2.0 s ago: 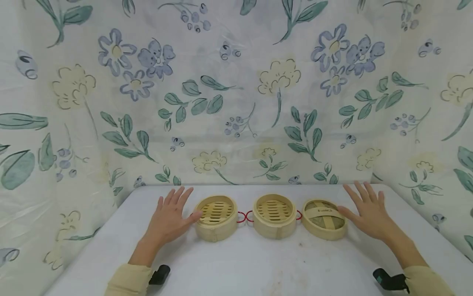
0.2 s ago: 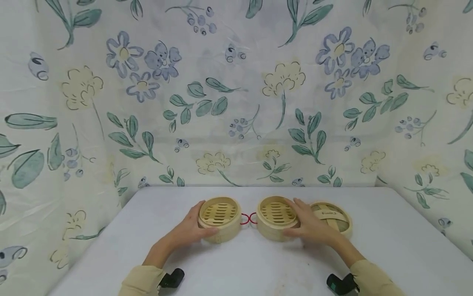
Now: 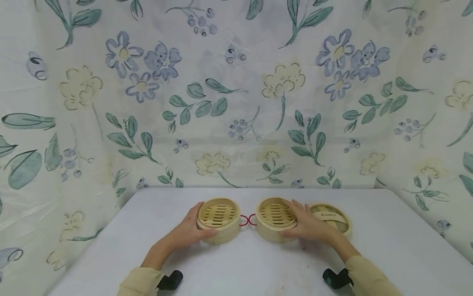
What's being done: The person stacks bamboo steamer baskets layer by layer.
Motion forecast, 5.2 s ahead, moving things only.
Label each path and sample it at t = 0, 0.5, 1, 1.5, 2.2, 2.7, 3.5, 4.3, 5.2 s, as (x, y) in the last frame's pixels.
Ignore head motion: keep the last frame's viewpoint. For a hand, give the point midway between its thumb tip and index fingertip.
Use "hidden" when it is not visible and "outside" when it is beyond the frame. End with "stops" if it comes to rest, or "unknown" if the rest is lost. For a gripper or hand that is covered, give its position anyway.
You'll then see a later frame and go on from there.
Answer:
bamboo steamer basket with red handles: (220, 220) (219, 220) (220, 220) (224, 221) (233, 224) (235, 226) (236, 240) stops
bamboo steamer basket with red handles: (277, 219) (277, 219) (278, 220) (279, 216) (278, 209) (273, 203) (241, 209) (234, 209) (233, 210)
left hand: (199, 213) (200, 213) (200, 213) (205, 214) (214, 217) (217, 218) (217, 217) stops
right hand: (267, 214) (267, 220) (270, 219) (270, 218) (272, 213) (267, 208) (235, 212) (226, 213) (226, 212)

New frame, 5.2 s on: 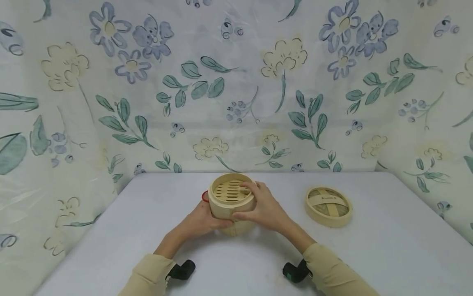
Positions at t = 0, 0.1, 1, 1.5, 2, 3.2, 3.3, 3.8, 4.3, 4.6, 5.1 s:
right hand: (225, 198) (225, 197) (234, 193) (251, 190) (270, 193) (307, 195) (307, 196) (311, 200) stops

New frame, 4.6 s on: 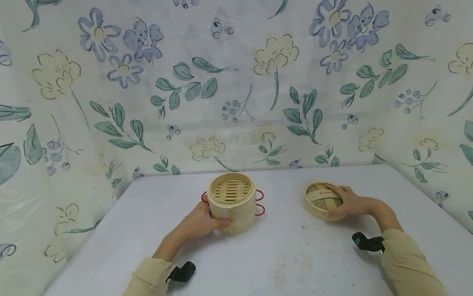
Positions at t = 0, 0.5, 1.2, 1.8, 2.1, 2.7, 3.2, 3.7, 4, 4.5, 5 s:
woven bamboo steamer lid: (325, 201) (326, 200) (326, 194) (322, 188) (319, 185) (310, 183) (303, 176) (286, 173) (270, 171) (245, 167) (229, 171)
right hand: (311, 198) (311, 198) (310, 190) (307, 184) (304, 181) (296, 177) (288, 171) (273, 170) (258, 167) (234, 163) (219, 169)

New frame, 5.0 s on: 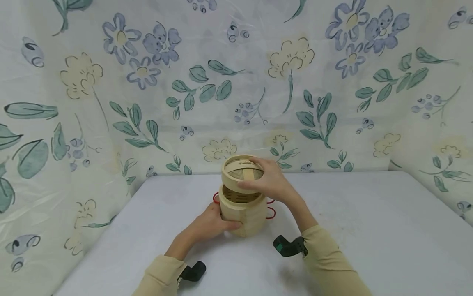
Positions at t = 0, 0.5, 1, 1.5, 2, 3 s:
woven bamboo steamer lid: (244, 173) (237, 182) (239, 184) stops
right hand: (232, 170) (224, 179) (226, 182) stops

